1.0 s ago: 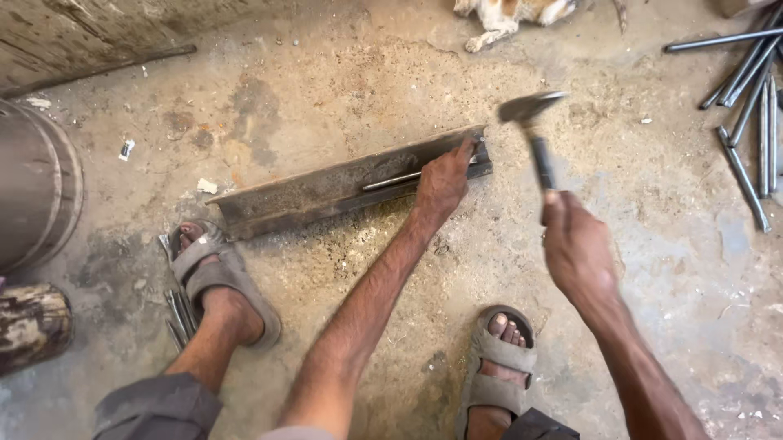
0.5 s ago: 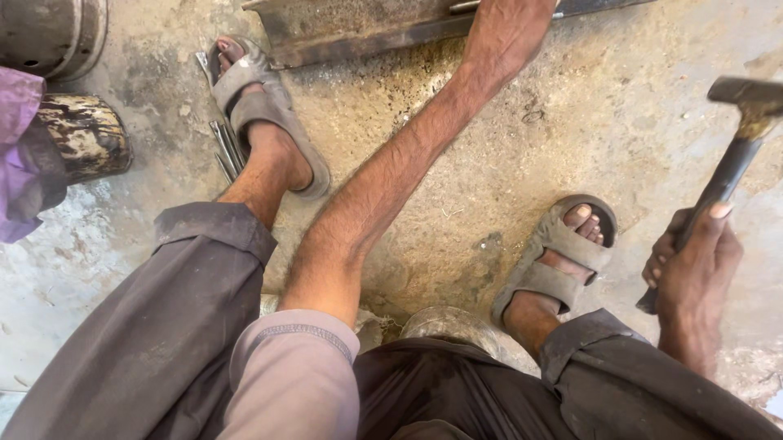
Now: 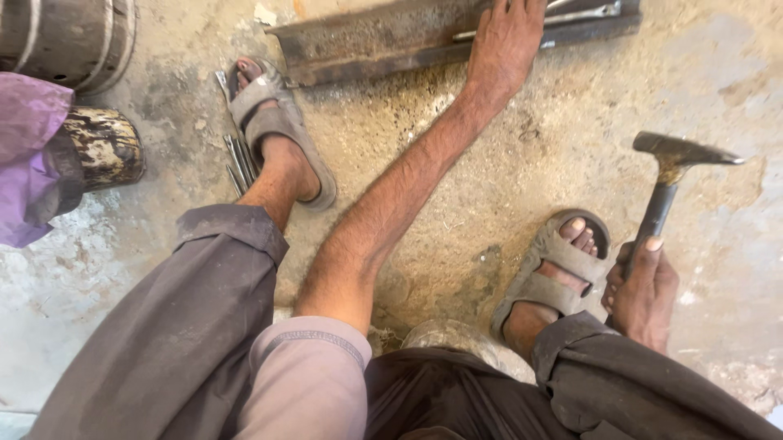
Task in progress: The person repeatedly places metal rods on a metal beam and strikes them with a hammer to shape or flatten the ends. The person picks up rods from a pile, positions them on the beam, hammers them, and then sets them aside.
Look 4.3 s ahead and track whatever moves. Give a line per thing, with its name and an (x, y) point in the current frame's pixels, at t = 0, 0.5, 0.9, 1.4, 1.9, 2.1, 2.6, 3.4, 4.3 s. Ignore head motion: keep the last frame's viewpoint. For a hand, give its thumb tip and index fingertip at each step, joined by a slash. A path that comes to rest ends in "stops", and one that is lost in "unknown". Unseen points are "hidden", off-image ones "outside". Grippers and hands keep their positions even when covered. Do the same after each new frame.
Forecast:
hammer: (661, 202) (654, 198) (661, 206) (702, 209) (699, 224) (781, 202) outside outside outside
steel rod with flattened end: (548, 21) (549, 21) (545, 6) outside hidden hidden hidden hidden hidden
small metal punch: (557, 4) (555, 2) outside outside hidden hidden hidden hidden hidden
left hand: (519, 18)/outside (514, 16)/outside (507, 9)/outside (268, 49)/(246, 22) (219, 165)/(215, 168) (195, 102)/(193, 106) (226, 106)/(226, 115) (213, 149)/(219, 154) (214, 143)/(215, 146)
right hand: (652, 241)/(620, 262) (641, 232)/(604, 252) (635, 221)/(601, 242) (608, 157)/(585, 174) (671, 188)/(651, 197) (698, 199)/(683, 204) outside outside outside

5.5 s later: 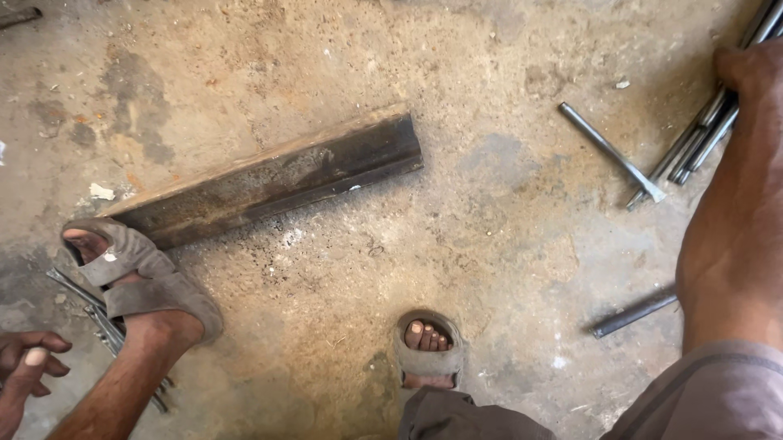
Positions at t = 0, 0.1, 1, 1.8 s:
hammer: (646, 307) (646, 307) (646, 307) (688, 279)
small metal punch: hidden hidden (23, 303) (356, 216)
bunch of steel rods: (722, 112) (721, 109) (532, 184) (496, 202)
left hand: (44, 343)/(59, 347) (47, 340)/(64, 344) (78, 310)/(77, 307) (346, 228)/(342, 214)
right hand: (717, 44)/(782, 42) (715, 53)/outside (514, 207)/(554, 182) (618, 260)/(647, 270)

